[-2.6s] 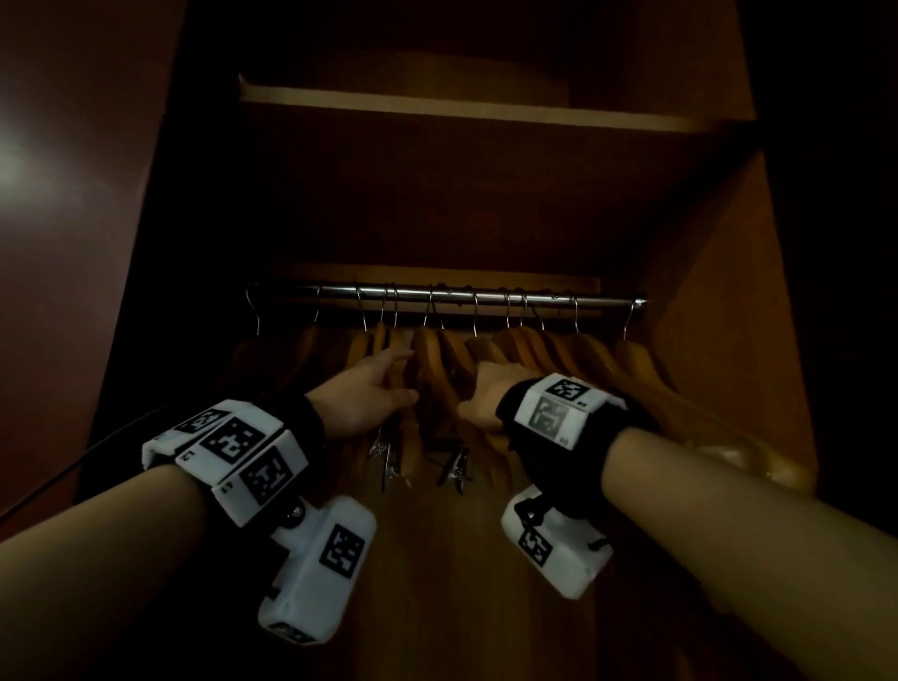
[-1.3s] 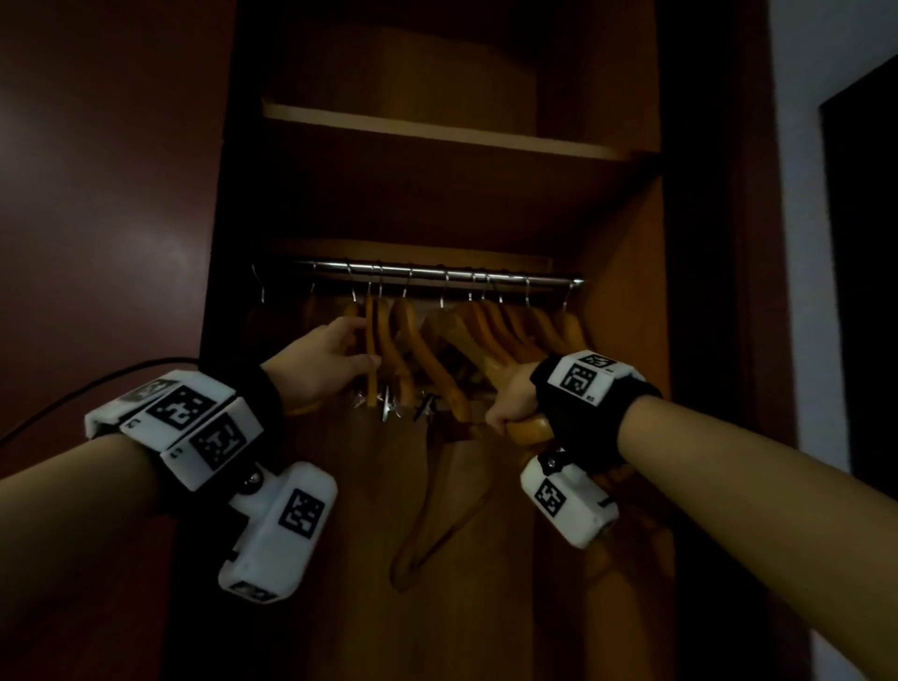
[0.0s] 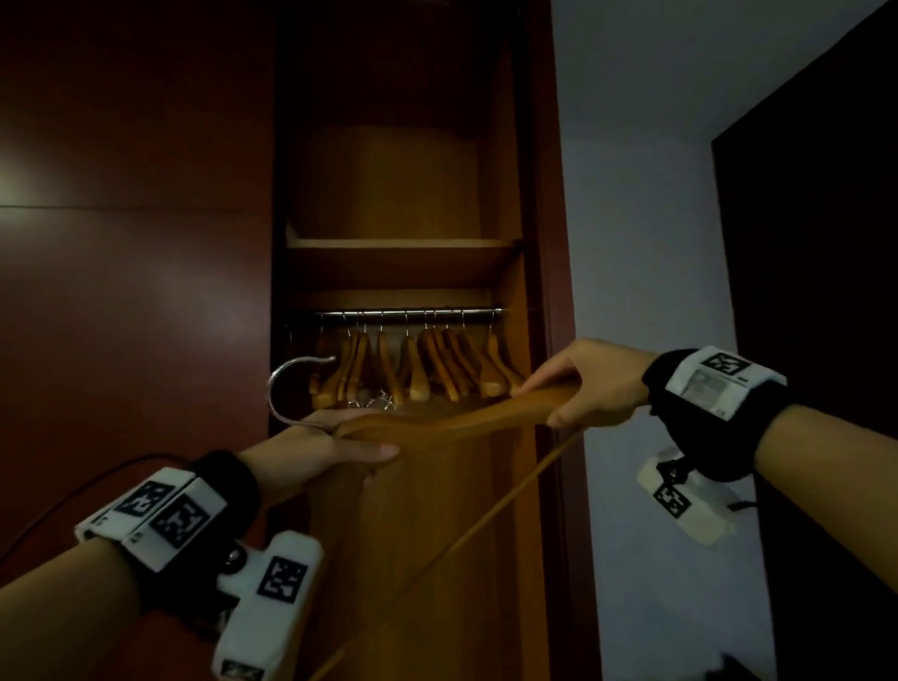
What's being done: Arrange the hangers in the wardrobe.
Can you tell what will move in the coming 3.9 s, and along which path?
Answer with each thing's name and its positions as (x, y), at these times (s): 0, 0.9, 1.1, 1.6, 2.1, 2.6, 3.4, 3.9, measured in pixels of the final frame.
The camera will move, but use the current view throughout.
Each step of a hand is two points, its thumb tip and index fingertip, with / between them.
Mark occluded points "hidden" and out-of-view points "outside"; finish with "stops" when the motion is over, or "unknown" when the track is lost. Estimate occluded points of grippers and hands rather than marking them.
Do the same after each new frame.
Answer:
broad wooden hanger: (376, 438) (380, 328) (408, 319) (473, 341) (452, 339) (429, 342) (415, 353) (416, 368)
wooden clip hanger: hidden hidden hidden hidden hidden (399, 353) (380, 354) (385, 359)
left hand: (404, 464)/(417, 439) (362, 289)/(344, 259) (399, 282)/(374, 250) (443, 318)/(425, 302) (435, 323)/(449, 328) (405, 381)/(410, 352) (385, 377)/(390, 370) (385, 375)/(391, 370)
right hand: (543, 421)/(511, 394) (460, 447)/(441, 367) (480, 428)/(470, 351) (486, 390)/(486, 374) (469, 364)/(475, 362) (434, 355)/(439, 356) (411, 365)/(416, 367) (425, 360)/(431, 373)

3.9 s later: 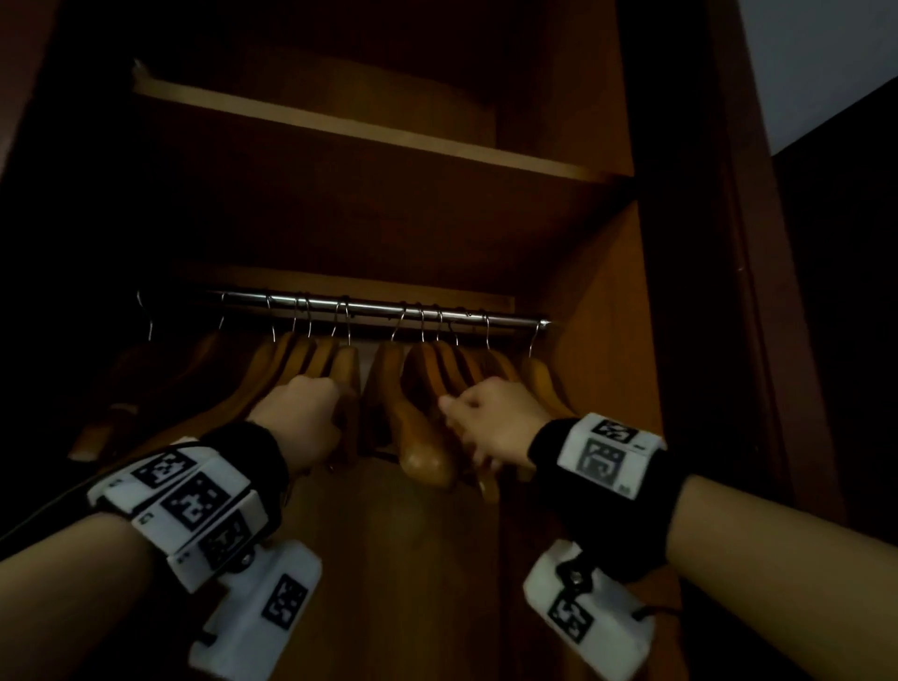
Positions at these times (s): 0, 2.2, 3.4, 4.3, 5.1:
slim reddish wooden hanger: (471, 368) (604, 429) hidden hidden (532, 314)
wooden clip hanger: (345, 386) (404, 429) hidden hidden (338, 408)
left hand: (341, 423)/(355, 413) (390, 430)/(373, 415) unknown
right hand: (441, 394)/(448, 425) (628, 430)/(600, 400) unknown

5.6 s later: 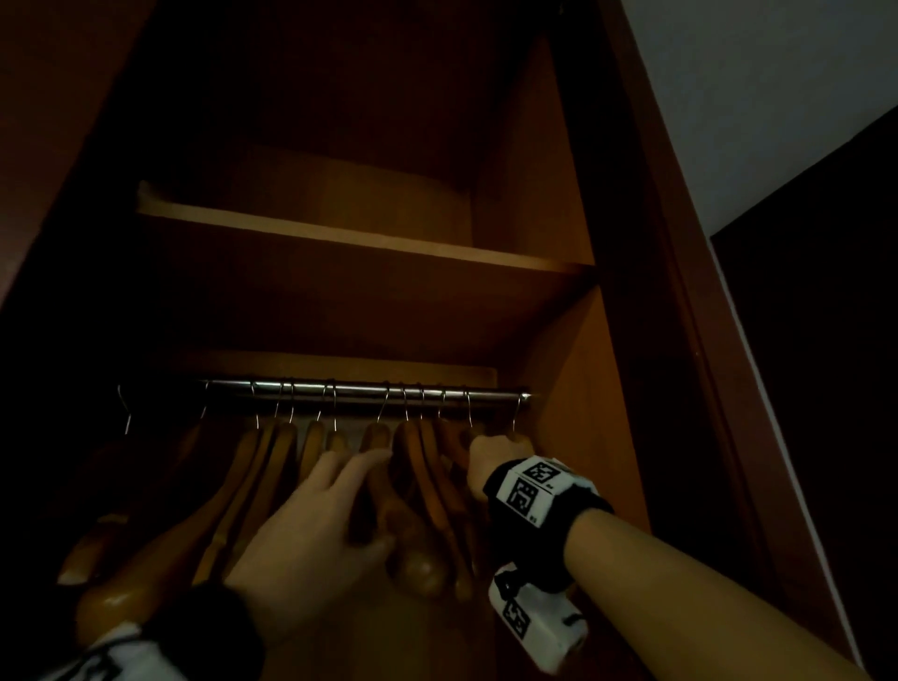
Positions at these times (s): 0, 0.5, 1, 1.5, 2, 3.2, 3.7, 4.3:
broad wooden hanger: (393, 506) (386, 487) (365, 480) (364, 479) (363, 478) (372, 503) (372, 503) (369, 484)
slim reddish wooden hanger: (453, 449) (472, 501) (472, 501) (472, 501) (457, 476) (487, 470) stops
slim brown wooden hanger: (425, 489) (425, 489) (425, 489) (425, 489) (425, 489) (425, 489) (425, 489) (398, 477)
slim brown wooden hanger: (442, 480) (442, 480) (442, 480) (442, 480) (442, 480) (430, 467) (467, 467) (459, 474)
broad light wooden hanger: hidden (497, 467) (508, 475) (519, 479) (507, 469) stops
wooden clip hanger: (337, 452) (337, 452) (337, 452) (337, 452) (337, 452) (337, 452) (337, 452) (337, 477)
left hand: (404, 528)/(399, 431) (439, 529)/(420, 492) (411, 541)/(386, 499) unknown
right hand: (477, 466)/(479, 465) (497, 468)/(494, 470) (514, 502)/(512, 483) (525, 483)/(529, 447) (451, 508)/(459, 492) (425, 491)/(442, 481) (471, 502)/(477, 461) (377, 492)/(396, 474)

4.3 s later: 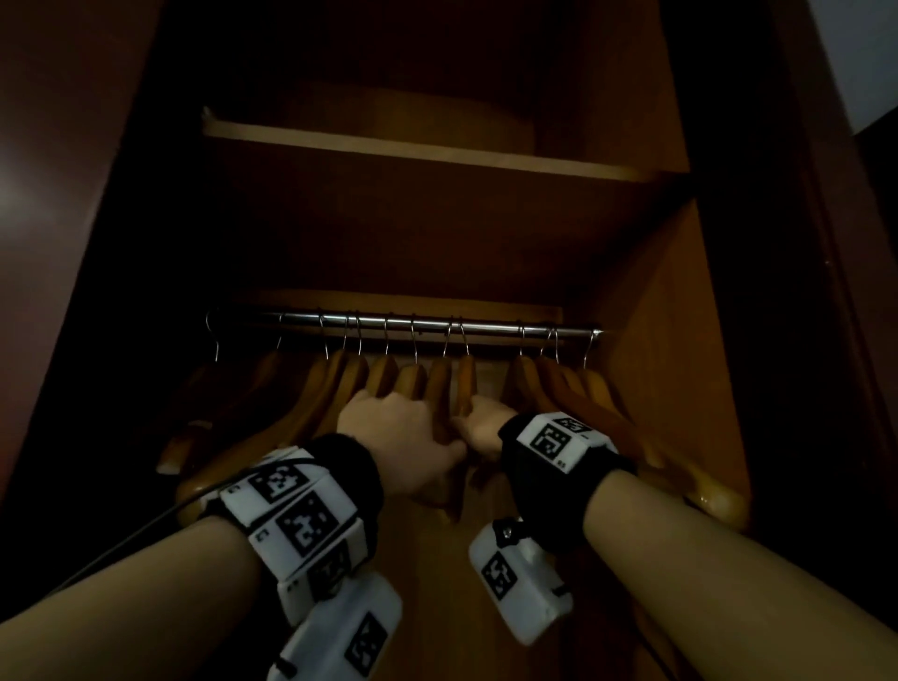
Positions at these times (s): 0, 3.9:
broad wooden hanger: (436, 407) (468, 393)
slim brown wooden hanger: (466, 400) (509, 400)
wooden clip hanger: (408, 389) (434, 408)
left hand: (471, 432)/(424, 457) (297, 438)/(286, 442)
right hand: (444, 416)/(462, 402) (435, 444)/(450, 429)

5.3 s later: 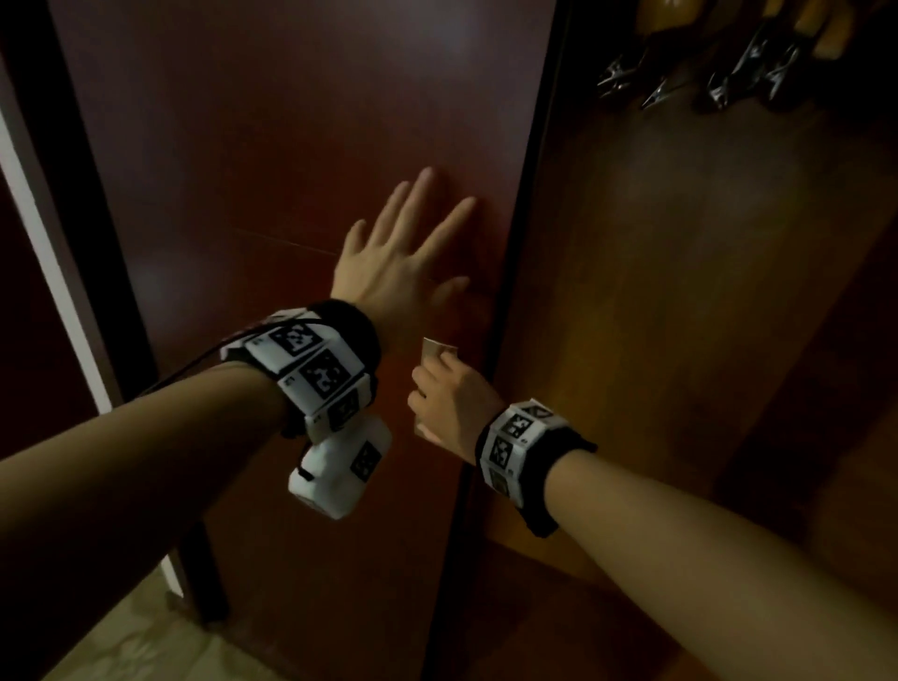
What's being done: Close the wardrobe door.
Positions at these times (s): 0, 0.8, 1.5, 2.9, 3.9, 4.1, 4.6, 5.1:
dark red sliding wardrobe door: (316, 267) (347, 227) (516, 243) (788, 279) hidden hidden hidden hidden
dark red sliding wardrobe door: hidden hidden hidden hidden (244, 130) (247, 135) (246, 143) (245, 166)
left hand: (466, 273)/(470, 192) (515, 286)/(542, 217) (737, 356)/(831, 281) outside (25, 188)/(9, 132) (95, 154)/(65, 110) (117, 113)/(124, 106) (134, 129)/(116, 114)
right hand: (425, 426)/(431, 408) (432, 438)/(461, 411) (610, 503)/(628, 451) outside (103, 288)/(119, 250) (134, 291)/(145, 261) (169, 333)/(187, 320) (158, 338)/(176, 320)

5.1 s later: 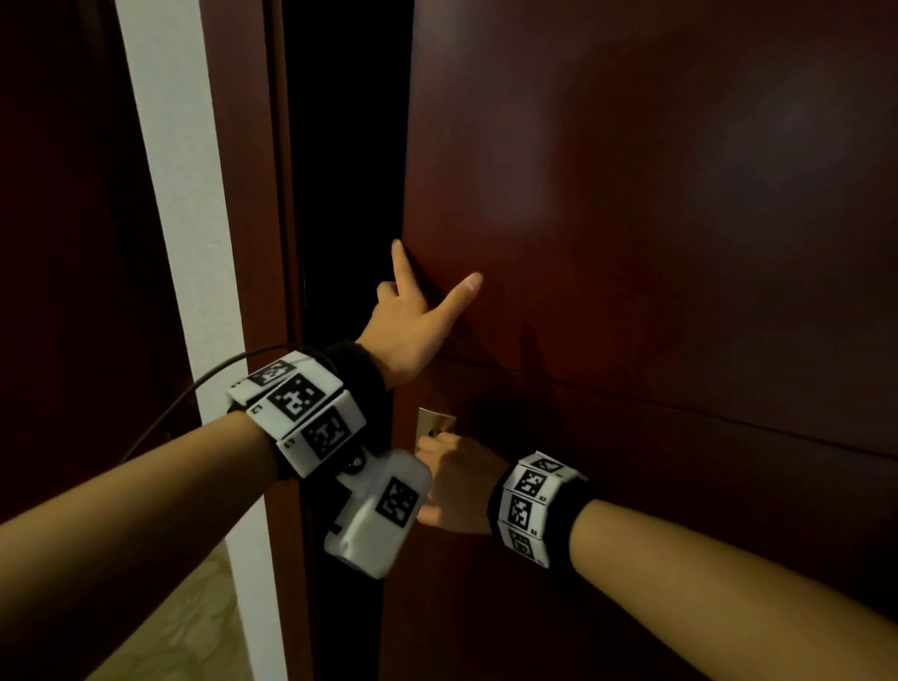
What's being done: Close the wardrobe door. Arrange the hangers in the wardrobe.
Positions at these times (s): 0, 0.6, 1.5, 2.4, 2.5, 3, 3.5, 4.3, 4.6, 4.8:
dark red sliding wardrobe door: (645, 323) (755, 352) outside outside stops
pale yellow wooden hanger: hidden hidden (626, 29) outside (593, 0) (572, 16) outside outside stops
broad orange-brown wooden hanger: hidden hidden (699, 27) outside outside outside (704, 1) (701, 14) outside outside
orange wooden hanger: hidden hidden (800, 15) (800, 15) (800, 15) (800, 15) (800, 15) outside outside outside
left hand: (475, 273)/(392, 236) (590, 300)/(494, 249) (864, 349)/(727, 289) (609, 62)/(568, 29) (623, 82)/(570, 44) (577, 117)/(550, 75) (587, 90)/(566, 31) (689, 12)/outside (752, 39)/outside (765, 38)/(766, 11)
right hand: (421, 543)/(435, 508) (492, 527)/(527, 525) (656, 528)/(680, 561) (660, 14)/outside (644, 42)/(663, 31) (629, 45)/outside (680, 31)/(704, 28) (747, 4)/outside (779, 3)/outside (807, 7)/outside

